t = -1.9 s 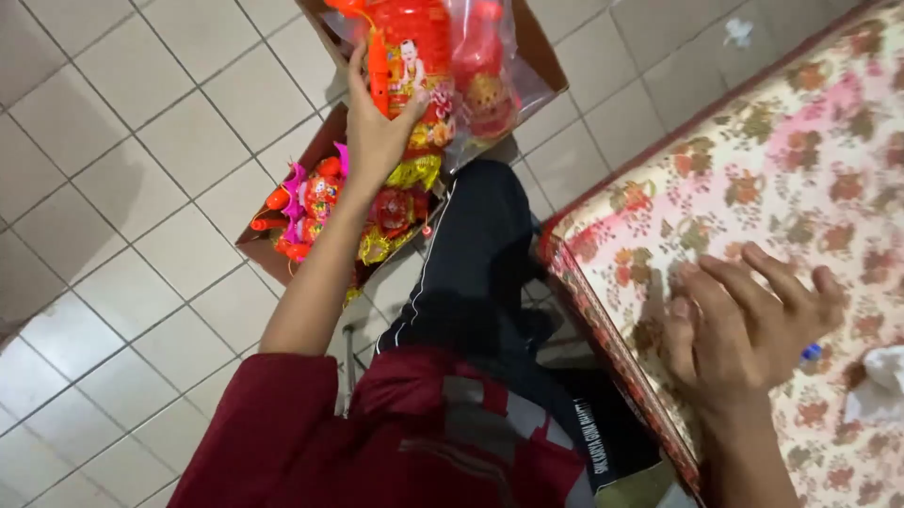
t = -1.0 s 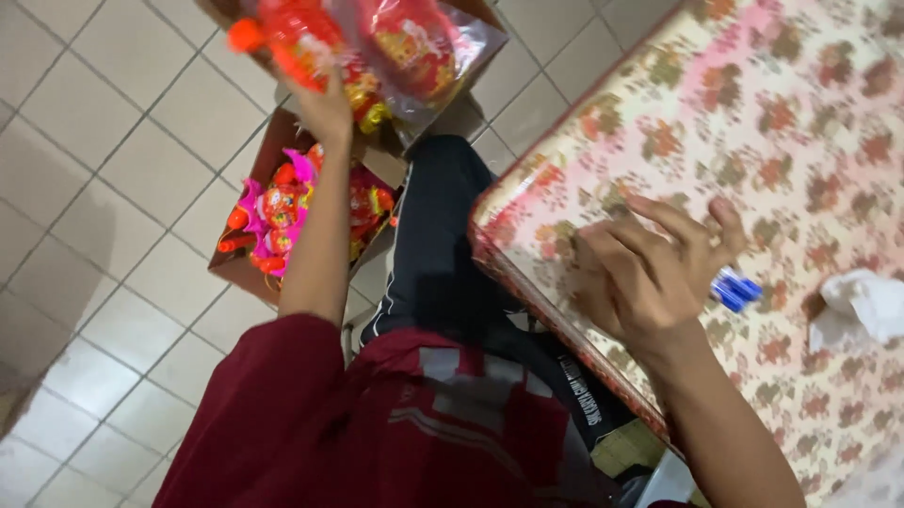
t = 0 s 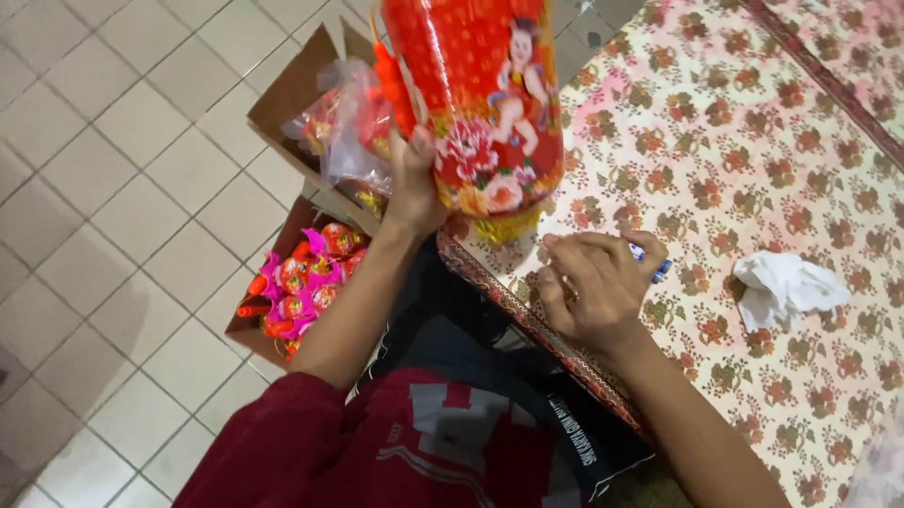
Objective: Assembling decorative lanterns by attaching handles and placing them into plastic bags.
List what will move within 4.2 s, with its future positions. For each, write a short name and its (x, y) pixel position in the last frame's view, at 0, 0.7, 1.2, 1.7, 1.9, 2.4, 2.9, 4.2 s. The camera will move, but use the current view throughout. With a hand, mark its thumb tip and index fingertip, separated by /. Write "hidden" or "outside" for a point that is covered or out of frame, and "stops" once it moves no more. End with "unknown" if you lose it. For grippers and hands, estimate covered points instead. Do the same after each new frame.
red lantern with orange handle attached: (477, 99) (492, 125) (483, 118) (521, 116) (551, 122) (551, 123) (515, 87) (540, 99)
left hand: (430, 141)/(421, 83) (487, 168)/(458, 112) (467, 136)/(425, 101) (499, 149)/(454, 111) (554, 169)/(463, 102) (547, 188)/(458, 121) (507, 159)/(407, 106) (530, 165)/(459, 97)
right hand: (549, 267)/(548, 247) (555, 244)/(544, 258) (543, 242)/(562, 204) (579, 275)/(585, 269) (612, 248)/(625, 241) (648, 244)/(640, 246) (621, 254)/(615, 258) (645, 241)/(653, 258)

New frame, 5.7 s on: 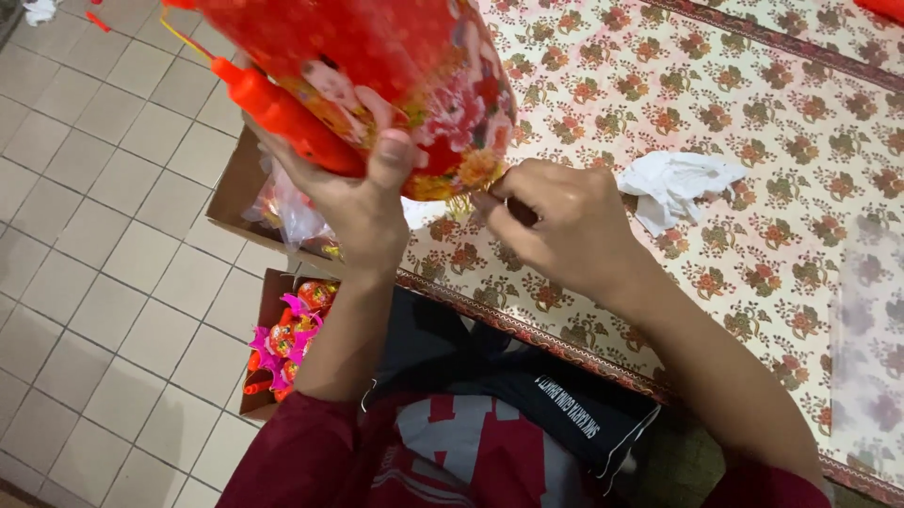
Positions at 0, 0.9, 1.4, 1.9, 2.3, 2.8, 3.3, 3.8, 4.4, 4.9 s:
red lantern with orange handle attached: (379, 82) (682, 27) (669, 78) (675, 70) (638, 46) (615, 42) (644, 58) (626, 23) (603, 0) outside
clear plastic bag: (869, 339) (869, 339) (869, 339) (869, 339) (869, 339) (869, 339) (898, 311) (798, 134) outside (724, 234)
left hand: (391, 138)/(271, 76) (640, 23)/outside (603, 92)/(600, 25) (609, 128)/(618, 23) (599, 69)/outside (597, 47)/outside (613, 59)/(589, 34) (540, 21)/(636, 9) (519, 4)/outside outside
right hand: (483, 201)/(498, 206) (639, 206)/(624, 210) (632, 223)/(620, 241) (638, 205)/(669, 202) (660, 209)/(666, 237) (855, 305)/(849, 347) (892, 230)/outside outside outside (656, 137)/(651, 129)

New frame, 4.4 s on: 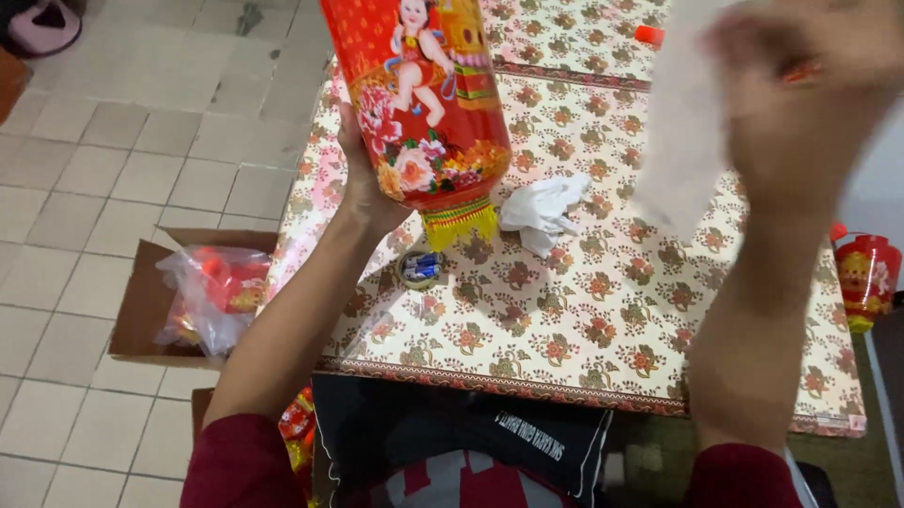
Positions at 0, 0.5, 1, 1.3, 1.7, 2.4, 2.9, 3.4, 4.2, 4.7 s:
red lantern with orange handle attached: (421, 96) (426, 83) (437, 81) (391, 66) (426, 76) (420, 78) (439, 77) (477, 95) (564, 89) (560, 143)
clear plastic bag: (688, 120) (599, 242) (598, 229) (583, 233) (585, 233) (555, 205) (555, 199) (583, 212) (586, 191) (603, 168)
left hand: (348, 115)/(430, 76) (371, 101)/(435, 63) (384, 78)/(437, 67) (344, 96)/(438, 64) (391, 91)/(444, 79) (410, 96)/(460, 110) (480, 138)/(464, 102) (495, 169)/(495, 137) (456, 147)/(466, 151) (497, 139)/(494, 35)
right hand: (735, 11)/(715, 31) (513, 182)/(507, 176) (535, 126)/(542, 93) (506, 169)/(503, 150) (521, 143)/(524, 129) (494, 147)/(514, 64) (537, 93)/(546, 39) (542, 115)/(530, 45) (660, 86)/(629, 61) (668, 79)/(641, 45)

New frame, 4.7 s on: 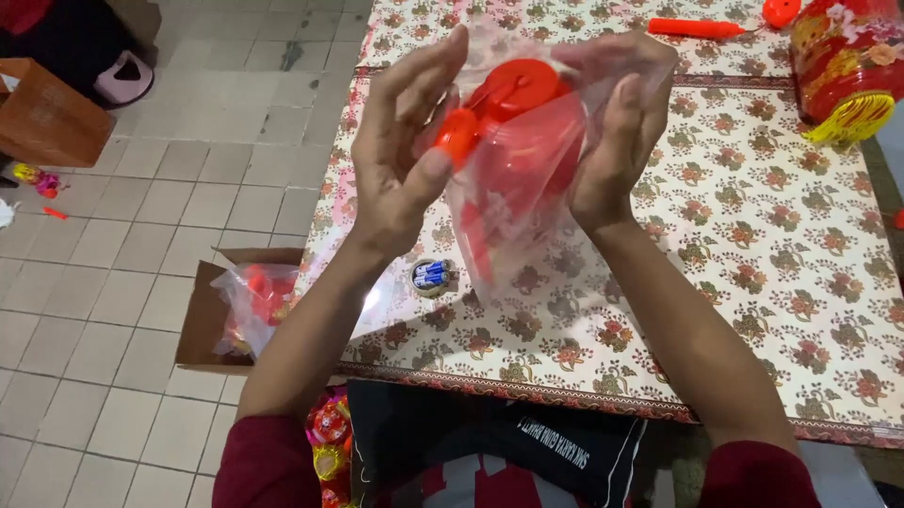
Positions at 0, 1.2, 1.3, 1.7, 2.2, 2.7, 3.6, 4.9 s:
red lantern with orange handle attached: (520, 148) (543, 136) (543, 135) (563, 134) (584, 128) (528, 144) (565, 154) (558, 195)
clear plastic bag: (544, 169) (553, 117) (545, 113) (559, 112) (574, 103) (533, 107) (567, 116) (555, 140)
left hand: (448, 150)/(439, 57) (411, 37)/outside (424, 35)/outside (413, 0)/(461, 13) (475, 45)/(492, 55) outside/(449, 23) (457, 44)/(463, 59) (419, 119)/(441, 97)
right hand: (623, 77)/(598, 47) (647, 80)/(619, 38) (657, 21)/(642, 41) outside outside (667, 25)/(631, 45) outside/(696, 10) (732, 144)/(714, 112)

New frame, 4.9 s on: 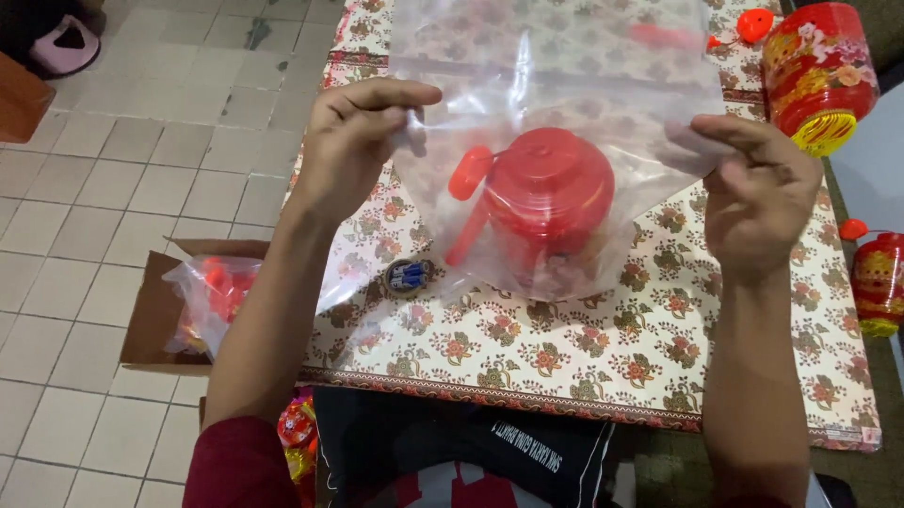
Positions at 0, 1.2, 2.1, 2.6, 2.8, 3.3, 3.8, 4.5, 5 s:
red lantern with orange handle attached: (548, 205) (593, 230) (531, 178) (537, 175) (523, 151) (504, 115) (499, 116) (462, 136) (534, 172)
clear plastic bag: (548, 148) (588, 230) (531, 185) (540, 179) (519, 155) (505, 127) (497, 130) (456, 141) (539, 162)
left hand: (406, 118)/(430, 95) (440, 127)/(443, 167) (427, 108)/(440, 111) (439, 114)/(443, 158) (416, 108)/(435, 142) (361, 129)/(391, 108) (334, 120)/(363, 91) (302, 89)/(342, 99) (424, 128)/(437, 173)
right hand: (721, 162)/(706, 128) (712, 134)/(730, 119) (647, 172)/(640, 115) (663, 145)/(627, 128) (612, 184)/(623, 115) (489, 241)/(476, 249) (473, 261)/(455, 261) (555, 196)/(547, 202) (594, 195)/(664, 100)

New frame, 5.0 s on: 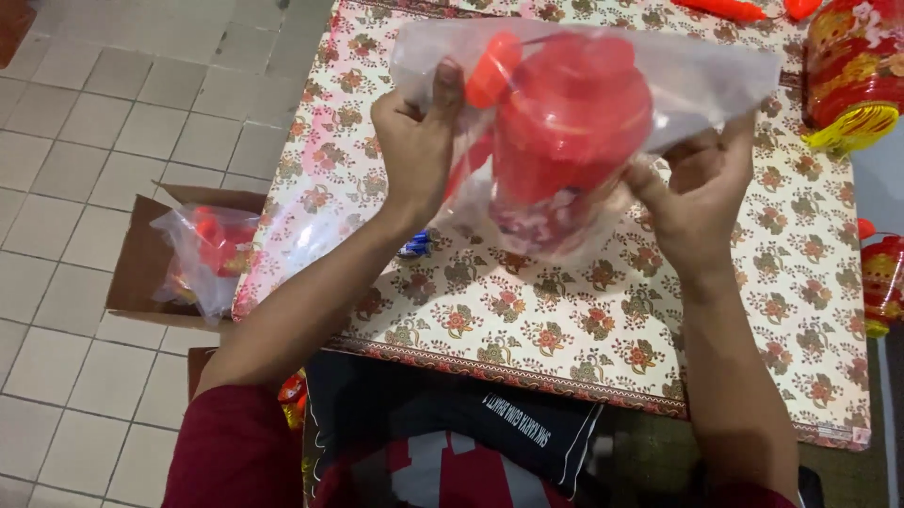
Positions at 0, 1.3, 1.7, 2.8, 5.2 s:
red lantern with orange handle attached: (565, 138) (578, 122) (581, 118) (300, 275) (264, 264)
clear plastic bag: (572, 127) (560, 128) (567, 129) (289, 292) (256, 245)
left hand: (448, 76)/(456, 131) (517, 146)/(496, 66) (515, 129)/(509, 67) (236, 327)/(148, 302) (538, 177)/(529, 173)
right hand: (629, 169)/(719, 67) (648, 138)/(640, 130) (654, 137)/(650, 133) (266, 311)/(238, 251) unknown

